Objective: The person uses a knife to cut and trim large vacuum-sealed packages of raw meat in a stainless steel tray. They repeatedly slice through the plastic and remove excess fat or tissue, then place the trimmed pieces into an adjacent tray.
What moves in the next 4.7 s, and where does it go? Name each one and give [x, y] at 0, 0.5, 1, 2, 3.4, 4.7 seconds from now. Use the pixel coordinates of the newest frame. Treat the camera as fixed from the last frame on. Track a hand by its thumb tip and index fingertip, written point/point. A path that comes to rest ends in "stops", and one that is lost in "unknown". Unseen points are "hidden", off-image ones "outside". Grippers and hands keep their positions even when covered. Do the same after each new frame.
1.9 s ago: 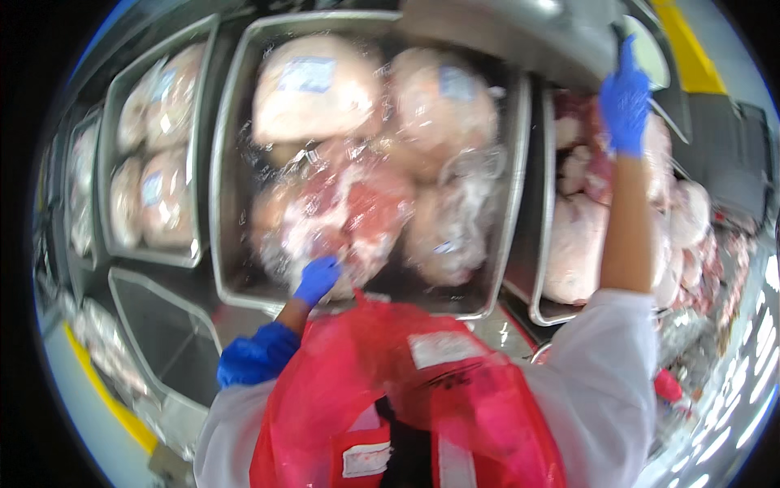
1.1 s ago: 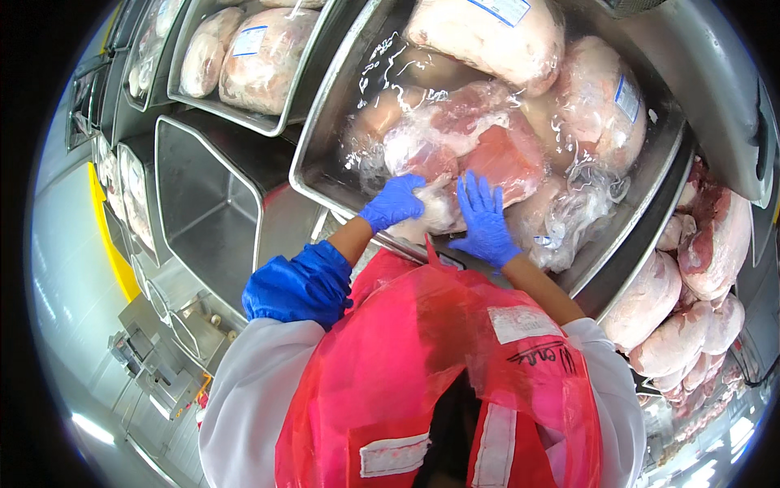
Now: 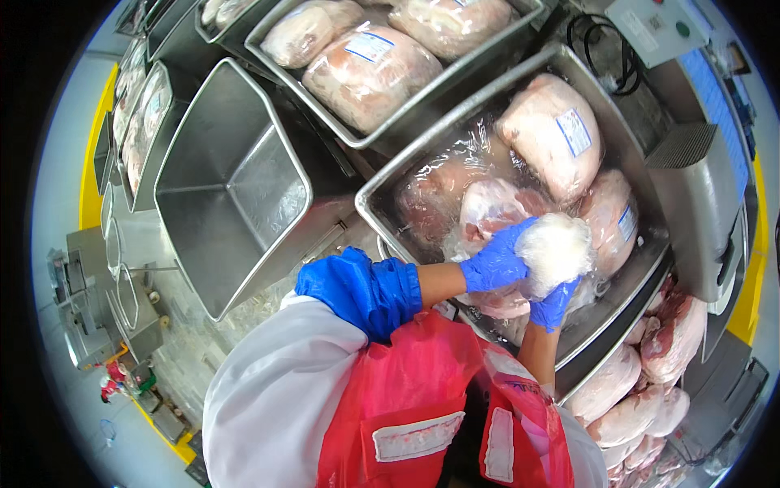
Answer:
large red pork cut in loose clear plastic: [518, 242] [523, 207] [406, 88] [395, 105] [383, 73] [385, 71]
left hand: [541, 272]/[548, 230] [562, 201]/[583, 165] [270, 14]/outside [308, 50]/[313, 24] [314, 78]/[313, 78] [327, 91]/[316, 64]
right hand: [557, 254]/[558, 238] [560, 206]/[575, 185] [354, 35]/[361, 10] [350, 31]/[343, 34] [368, 117]/[373, 100] [332, 86]/[337, 90]

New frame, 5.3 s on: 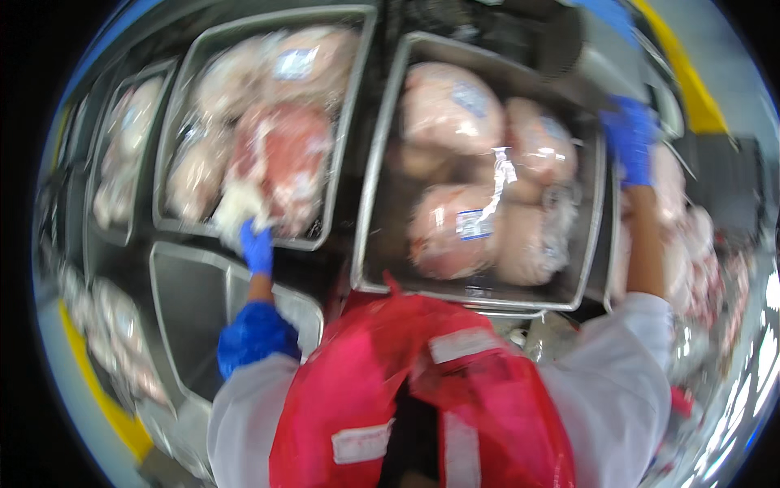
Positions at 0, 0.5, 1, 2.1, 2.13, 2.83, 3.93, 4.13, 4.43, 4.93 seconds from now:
large red pork cut in loose clear plastic: [278, 168] [281, 164] [285, 164] [285, 164] [285, 164] [285, 164] [284, 156] [281, 159] [267, 161] [240, 164]
long knife with black handle: hidden hidden hidden [495, 100] [490, 101] [402, 191] [375, 207] [351, 210] [310, 185] [266, 158]
empty stainless steel wheeled bin: [219, 317] [219, 317] [219, 317] [240, 360] [240, 361] [235, 360] [179, 364] stops
left hand: [265, 223]/[255, 216] [291, 250]/[271, 234] [319, 239]/[302, 213] [330, 351]/[328, 345] [329, 354]/[327, 348] [310, 368]/[309, 372] [260, 204]/[260, 193] [238, 184]/[239, 174] [212, 190]/[212, 183] [208, 212]/[200, 204]

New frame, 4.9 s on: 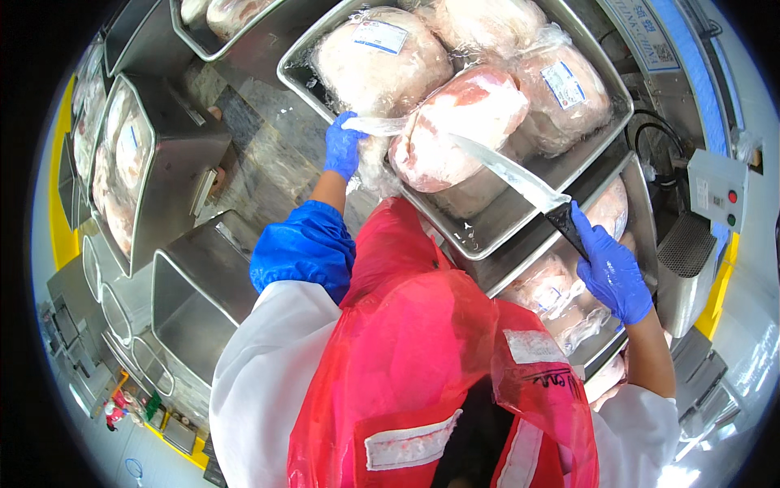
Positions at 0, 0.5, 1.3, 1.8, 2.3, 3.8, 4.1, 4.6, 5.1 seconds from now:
large red pork cut in loose clear plastic: [457, 128] [450, 124] [449, 135] [450, 130] [451, 131] [469, 134] [470, 131] [467, 133] [470, 139]
long knife with black handle: [526, 185] [520, 164] [391, 95] [441, 102] [404, 83] [431, 91] [418, 101] [475, 135] [497, 156]
left hand: [367, 135]/[362, 116] [372, 136]/[367, 102] [417, 152]/[416, 148] [406, 153]/[406, 152] [409, 156]/[408, 157] [424, 168]/[422, 170] [424, 173]/[421, 173] [420, 168]/[416, 168] [431, 126]/[430, 127]
right hand: [585, 262]/[580, 208] [598, 231]/[573, 180] [470, 64]/[433, 65] [531, 99]/[482, 91] [475, 60]/[428, 66] [498, 70]/[462, 76] [477, 97]/[448, 97] [555, 162]/[508, 137] [583, 208]/[536, 167]

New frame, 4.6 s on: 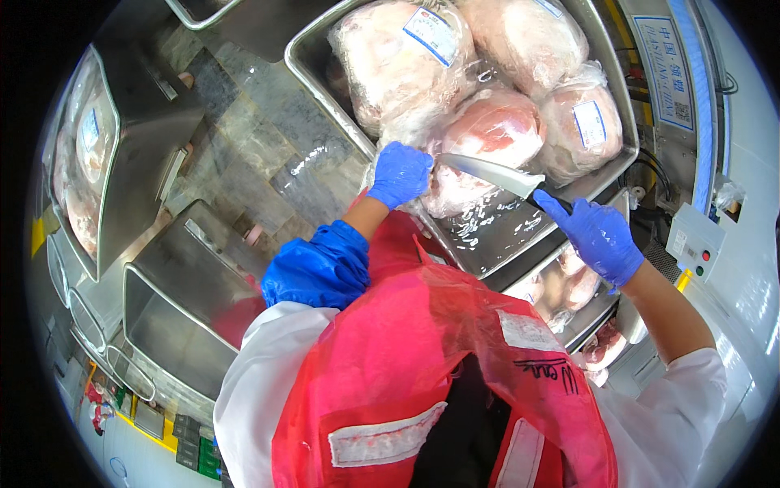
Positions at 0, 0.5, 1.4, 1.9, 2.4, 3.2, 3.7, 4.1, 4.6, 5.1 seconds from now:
large red pork cut in loose clear plastic: [481, 151] [475, 151] [481, 160] [485, 166] [483, 168] [497, 166] [483, 157] [480, 153] [484, 155] [480, 161]
long knife with black handle: [509, 179] [528, 207] [555, 229] [546, 239] [549, 250] [560, 217] [534, 193] [508, 195] [541, 208] [537, 230]
left hand: [424, 178]/[420, 176] [436, 129]/[433, 129] [447, 163]/[447, 165] [458, 164]/[455, 169] [451, 160]/[447, 162] [429, 165]/[432, 173] [415, 165]/[419, 168] [412, 161]/[412, 166] [437, 157]/[436, 159] [427, 143]/[421, 144]
right hand: [579, 222]/[544, 193] [592, 265]/[565, 230] [588, 292]/[577, 257] [580, 293]/[575, 265] [581, 306]/[578, 272] [591, 267]/[579, 230] [561, 228]/[537, 198] [556, 234]/[537, 216] [569, 267]/[563, 235] [583, 274]/[565, 245]

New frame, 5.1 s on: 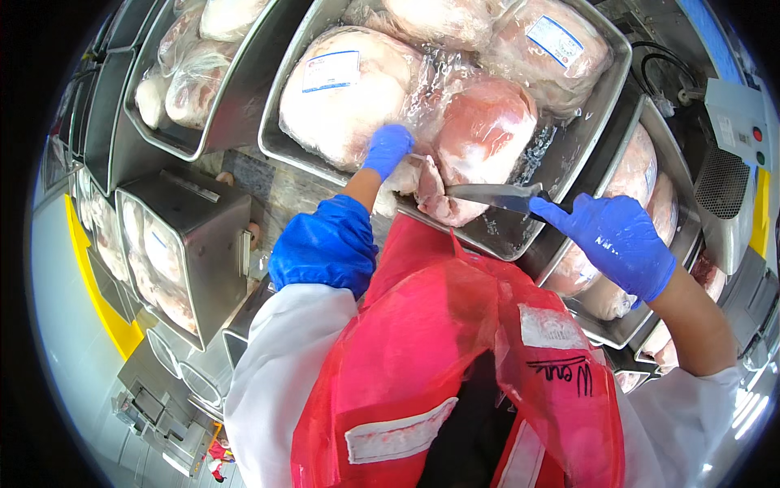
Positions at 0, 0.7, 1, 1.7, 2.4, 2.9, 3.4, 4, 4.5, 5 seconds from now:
large red pork cut in loose clear plastic: [473, 144] [478, 151] [474, 147] [491, 164] [509, 172] [489, 147] [511, 154] [500, 151] [495, 149] [479, 139]
long knife with black handle: [506, 196] [603, 159] [562, 199] [564, 209] [578, 234] [553, 244] [546, 238] [556, 239] [567, 241] [559, 186]
left hand: [415, 151]/[412, 154] [433, 184]/[441, 160] [434, 189]/[436, 174] [476, 193]/[475, 188] [500, 190]/[513, 184] [468, 150]/[475, 146] [497, 141]/[504, 128] [511, 168]/[521, 151] [504, 145]/[507, 138] [470, 121]/[473, 118]
right hand: [590, 225]/[540, 201] [656, 238]/[643, 191] [601, 270]/[602, 228] [567, 292]/[589, 258] [577, 307]/[596, 279] [566, 304]/[575, 283] [558, 299]/[568, 275] [561, 298]/[576, 271] [577, 307]/[593, 274] [604, 262]/[602, 223]

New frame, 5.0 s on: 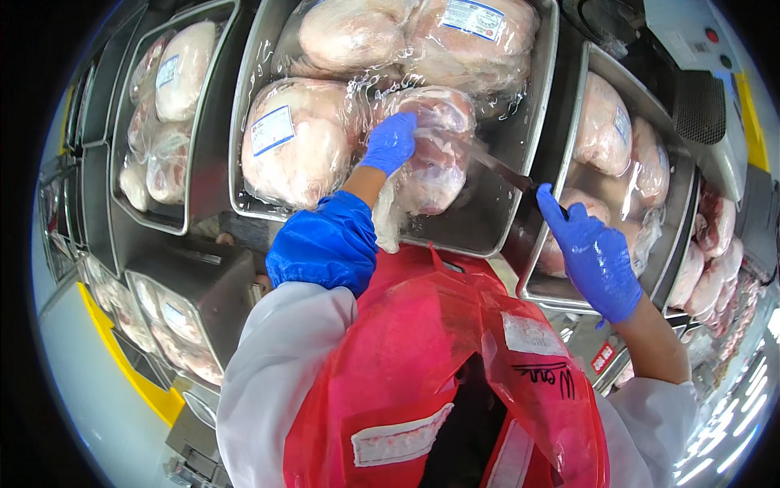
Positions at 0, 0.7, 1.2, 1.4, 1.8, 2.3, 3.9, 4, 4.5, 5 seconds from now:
long knife with black handle: [502, 171] [444, 170] [464, 187] [470, 185] [441, 154] [434, 129] [516, 154] [523, 151] [579, 107] hidden
left hand: [410, 132]/[412, 127] [404, 153]/[406, 151] [401, 159]/[402, 157] [395, 154]/[397, 151] [421, 195]/[422, 164] [421, 193]/[427, 155] [389, 175]/[389, 173] [390, 174]/[390, 172] [410, 188]/[416, 185] [400, 190]/[404, 187]
right hand: [576, 236]/[560, 195] [539, 236]/[505, 184] [500, 263]/[501, 222] [521, 254]/[508, 208] [536, 221]/[508, 170] [528, 170]/[475, 125] [524, 238]/[538, 222] [530, 236]/[544, 221] [566, 156]/[579, 149] [557, 146]/[571, 134]

